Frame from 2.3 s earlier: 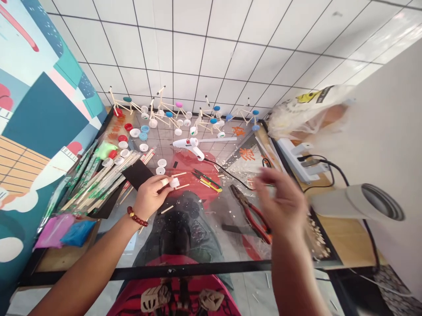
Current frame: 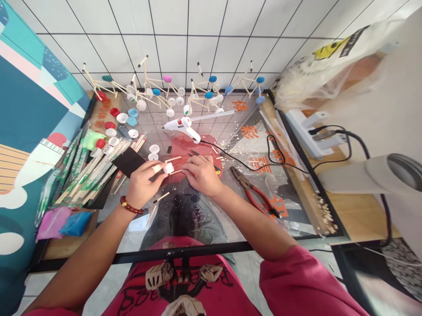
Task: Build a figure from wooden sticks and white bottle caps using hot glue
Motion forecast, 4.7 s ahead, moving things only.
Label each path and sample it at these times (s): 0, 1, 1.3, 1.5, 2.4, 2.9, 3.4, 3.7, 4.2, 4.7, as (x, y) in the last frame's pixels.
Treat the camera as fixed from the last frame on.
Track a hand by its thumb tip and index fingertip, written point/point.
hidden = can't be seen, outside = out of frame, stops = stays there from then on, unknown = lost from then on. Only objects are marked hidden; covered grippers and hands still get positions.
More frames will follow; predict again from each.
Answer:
thin wooden stick: (152, 214) (146, 216) (157, 218) (186, 166) (200, 169) (197, 202) stops
right hand: (184, 170)/(181, 171) (154, 221)/(156, 221) (164, 213)/(168, 216) (185, 172)/(184, 175) (206, 177)/(205, 182) (203, 171)/(201, 173) (188, 164)/(184, 161) (185, 164)/(186, 169) (187, 162)/(185, 167) (195, 161)/(191, 161)

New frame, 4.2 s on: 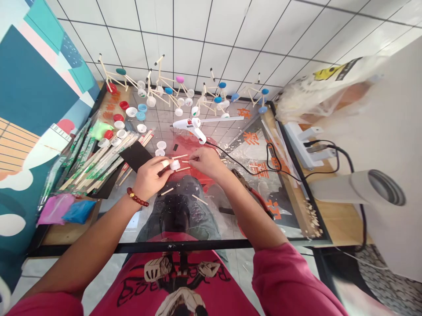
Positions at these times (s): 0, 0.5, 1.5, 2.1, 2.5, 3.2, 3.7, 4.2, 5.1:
short wooden stick: (186, 162) (195, 158) (191, 162) (190, 162) (193, 158) (187, 161) (186, 162) (186, 161) (190, 161)
right hand: (193, 161)/(190, 165) (200, 160)/(196, 160) (192, 161)/(196, 168) (192, 160)/(195, 166) (195, 160)/(197, 165) (184, 170)/(180, 169) (183, 170)/(180, 171) (184, 169)/(180, 171) (204, 164)/(194, 161)

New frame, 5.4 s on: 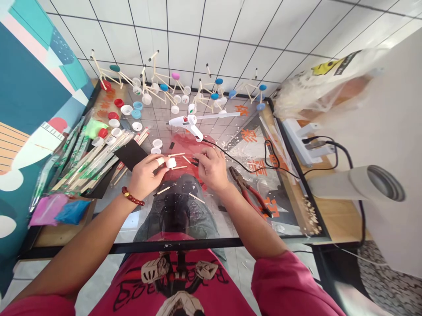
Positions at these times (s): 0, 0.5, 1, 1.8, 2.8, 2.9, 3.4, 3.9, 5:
right hand: (201, 160)/(192, 156) (193, 161)/(187, 160) (184, 171)/(182, 162) (184, 168)/(182, 168) stops

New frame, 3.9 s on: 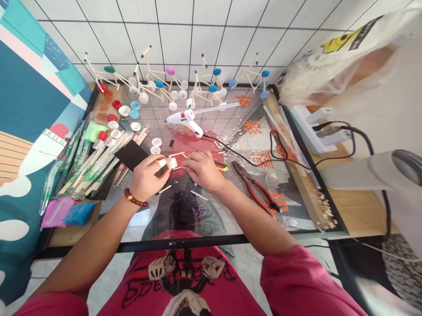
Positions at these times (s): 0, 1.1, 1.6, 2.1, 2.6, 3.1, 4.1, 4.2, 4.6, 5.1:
right hand: (184, 167)/(183, 168) (184, 166)/(182, 169) (184, 168)/(181, 167) (189, 162)/(183, 159) (198, 157)/(190, 151) (196, 158)/(188, 158) (198, 159)/(189, 157) (199, 159)/(189, 157) (198, 158)/(188, 154) (198, 158)/(184, 154)

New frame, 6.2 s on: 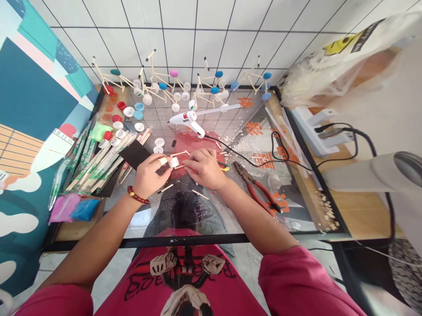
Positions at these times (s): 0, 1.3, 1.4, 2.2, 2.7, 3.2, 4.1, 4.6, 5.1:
right hand: (186, 167)/(182, 164) (185, 167)/(184, 168) (185, 167)/(184, 168) (185, 166)/(183, 168) (192, 161)/(185, 158) (197, 158)/(189, 156) (185, 167)/(183, 166) stops

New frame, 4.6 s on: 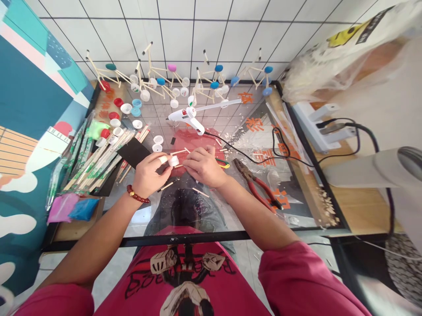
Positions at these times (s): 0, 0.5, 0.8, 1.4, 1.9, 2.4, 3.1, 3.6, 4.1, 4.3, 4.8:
right hand: (185, 165)/(182, 166) (185, 166)/(182, 166) (185, 166)/(182, 166) (195, 163)/(188, 161) (187, 163)/(185, 166) (186, 164)/(185, 166) (197, 161)/(187, 155) (197, 161)/(187, 156) (197, 157)/(185, 151) stops

